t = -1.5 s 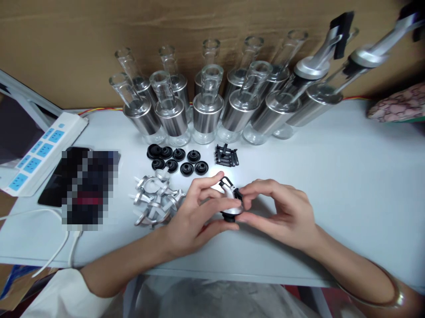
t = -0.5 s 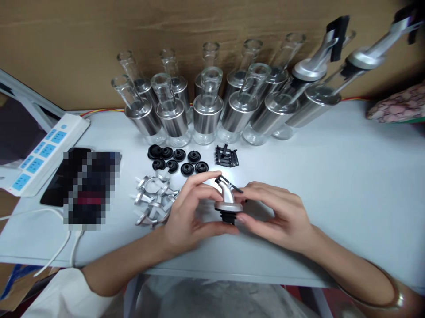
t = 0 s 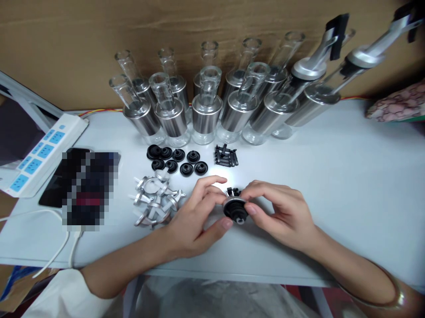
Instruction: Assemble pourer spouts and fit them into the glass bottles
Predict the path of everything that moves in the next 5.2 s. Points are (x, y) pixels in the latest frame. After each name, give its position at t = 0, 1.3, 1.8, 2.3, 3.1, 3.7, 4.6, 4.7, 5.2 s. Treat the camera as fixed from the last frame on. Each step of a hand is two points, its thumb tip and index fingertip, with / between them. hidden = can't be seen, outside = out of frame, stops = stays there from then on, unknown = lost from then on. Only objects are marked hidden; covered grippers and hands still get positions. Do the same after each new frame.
silver pourer spout with black lever: (234, 205) (235, 199) (233, 199) (233, 201) (254, 177) (359, 154) (241, 170) (239, 170) (230, 174)
glass bottle with steel sleeve: (238, 110) (238, 110) (238, 110) (238, 110) (240, 113) hidden (225, 247) (225, 247) (224, 251)
left hand: (231, 221)/(233, 211) (231, 215)/(231, 203) (226, 211)/(226, 206) (221, 206)/(224, 212) (265, 74)/(246, 55) unknown
right hand: (243, 200)/(243, 208) (242, 215)/(245, 200) (240, 204)/(250, 209) (230, 219)/(217, 201) (257, 188)/(249, 177) (330, 179)/(369, 156) (243, 203)/(244, 165) (242, 205)/(243, 166) (235, 209)/(234, 173)

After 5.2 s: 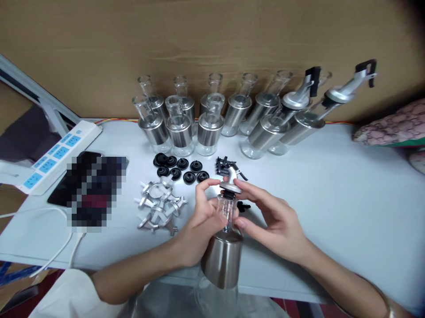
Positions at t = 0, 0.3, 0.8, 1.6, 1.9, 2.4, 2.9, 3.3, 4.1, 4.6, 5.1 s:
silver pourer spout with black lever: (230, 183) (236, 182) (230, 178) (233, 195) (233, 197) (235, 208) hidden (262, 95) stops
glass bottle with steel sleeve: (222, 256) (222, 253) (217, 247) (216, 255) (216, 257) (228, 273) (275, 172) (236, 134) (239, 132) stops
left hand: (234, 214)/(220, 186) (239, 214)/(222, 171) (235, 207)/(224, 172) (237, 214)/(227, 193) (237, 216)/(226, 197) (241, 229)/(225, 197) (234, 214)/(242, 215) (252, 248)/(252, 232) (253, 247)/(254, 234) (254, 248)/(254, 245) (233, 215)/(234, 219)
right hand: (234, 216)/(234, 181) (237, 219)/(238, 179) (226, 268)/(231, 175) (234, 225)/(240, 199) (233, 226)/(241, 204) (230, 229)/(236, 213) unknown

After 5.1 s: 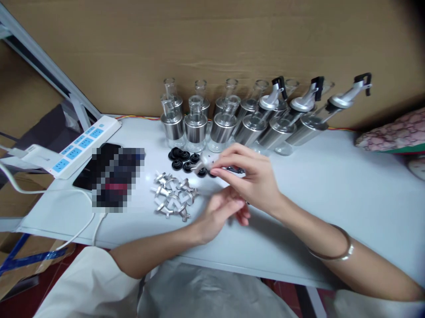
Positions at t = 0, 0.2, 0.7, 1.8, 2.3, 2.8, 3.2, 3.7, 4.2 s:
silver spout body: (207, 162) (229, 172) (235, 195) (252, 188) (240, 197) (241, 199) stops
left hand: (247, 196)/(245, 205) (231, 184)/(225, 187) (243, 195)/(251, 190) (266, 241)/(252, 239) unknown
right hand: (211, 171)/(209, 173) (236, 177)/(237, 182) (243, 185)/(243, 194) (255, 175)/(253, 179) (242, 187)/(240, 190) stops

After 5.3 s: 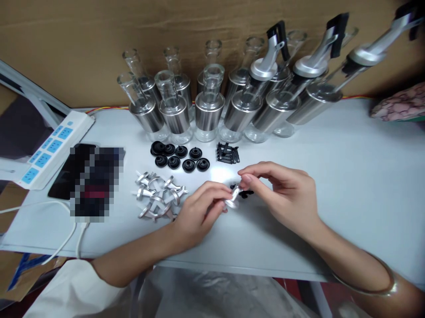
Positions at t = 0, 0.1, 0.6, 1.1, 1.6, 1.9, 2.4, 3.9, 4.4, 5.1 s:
silver spout body: (232, 199) (226, 196) (228, 193) (230, 193) (221, 184) (221, 184) (221, 183) (231, 187) (233, 188) (233, 191)
small black spout cap: hidden hidden hidden hidden hidden hidden (233, 181) (242, 176) stops
left hand: (221, 201)/(234, 198) (218, 197)/(228, 196) (224, 206)/(234, 195) (232, 210)/(241, 196) (224, 201)/(230, 185) (223, 202)/(228, 184) (222, 202)/(228, 184) (228, 205)/(241, 191) (229, 207)/(244, 192) (229, 207)/(245, 195)
right hand: (242, 176)/(239, 180) (241, 176)/(237, 180) (232, 182)/(228, 180) (234, 179)/(229, 179) (241, 181)/(235, 186) (243, 187)/(234, 193) (245, 178)/(231, 180) (245, 178)/(247, 179) (247, 177)/(240, 178) (244, 178)/(241, 180)

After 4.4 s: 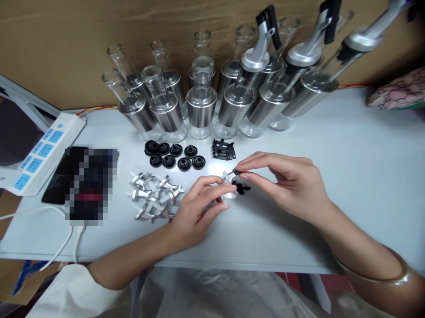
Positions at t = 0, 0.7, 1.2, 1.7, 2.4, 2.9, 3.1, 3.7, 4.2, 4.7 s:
silver spout body: (228, 185) (229, 189) (228, 187) (243, 170) (241, 173) (240, 173) (241, 173) (240, 174) (232, 166) (230, 177)
small black spout cap: (237, 172) (237, 175) (236, 173) (257, 159) (258, 160) (256, 160) (257, 159) (255, 161) (257, 163) (253, 173)
black ribbed round stopper: (151, 147) (151, 147) (151, 147) (151, 147) (150, 145) (149, 147) (147, 148) (150, 146) (180, 163) (200, 178)
left hand: (225, 204)/(239, 189) (225, 205)/(241, 192) (224, 204)/(238, 184) (189, 171)/(189, 158) (170, 160)/(166, 146) (162, 157)/(155, 138) (148, 155)/(152, 139) (148, 150)/(152, 144) (173, 170)/(177, 164) (191, 184)/(196, 179)
right hand: (242, 174)/(235, 175) (239, 174)/(236, 177) (238, 175)/(231, 172) (256, 158)/(251, 156) (254, 162)/(250, 158) (252, 163)/(248, 158) (252, 163)/(248, 158) (252, 165)/(249, 159) (250, 167)/(255, 165) (245, 176)/(253, 176)

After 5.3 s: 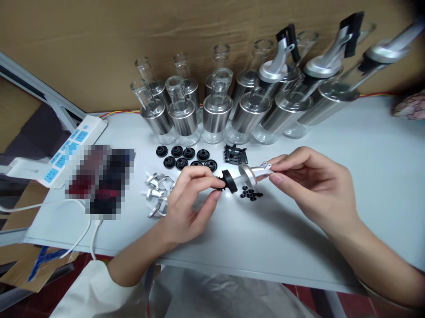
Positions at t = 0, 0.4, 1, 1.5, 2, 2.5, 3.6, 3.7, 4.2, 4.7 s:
silver spout body: (249, 175) (248, 175) (247, 180) (247, 191) (243, 194) (240, 197) (238, 212) (238, 213) (240, 213) (241, 214)
small black spout cap: (274, 172) (272, 172) (272, 184) (271, 193) (268, 196) (262, 198) (238, 225) (238, 225) (241, 239) (245, 241)
black ribbed round stopper: (228, 182) (227, 181) (233, 183) (238, 191) (237, 192) (235, 196) (239, 200) stops
left hand: (215, 191)/(225, 185) (214, 189)/(224, 184) (217, 193)/(225, 183) (217, 197)/(229, 193) (217, 200)/(231, 202) (221, 204)/(232, 201) (233, 212)/(242, 191) (233, 212)/(243, 189) (240, 219)/(244, 187) (242, 220)/(241, 188)
right hand: (267, 174)/(273, 176) (267, 174)/(273, 175) (261, 181)/(266, 172) (254, 195)/(245, 186) (248, 197)/(240, 191) (244, 199)/(236, 193) (244, 214)/(235, 195) (245, 214)/(236, 195) (247, 222)/(233, 194) (246, 223)/(236, 196)

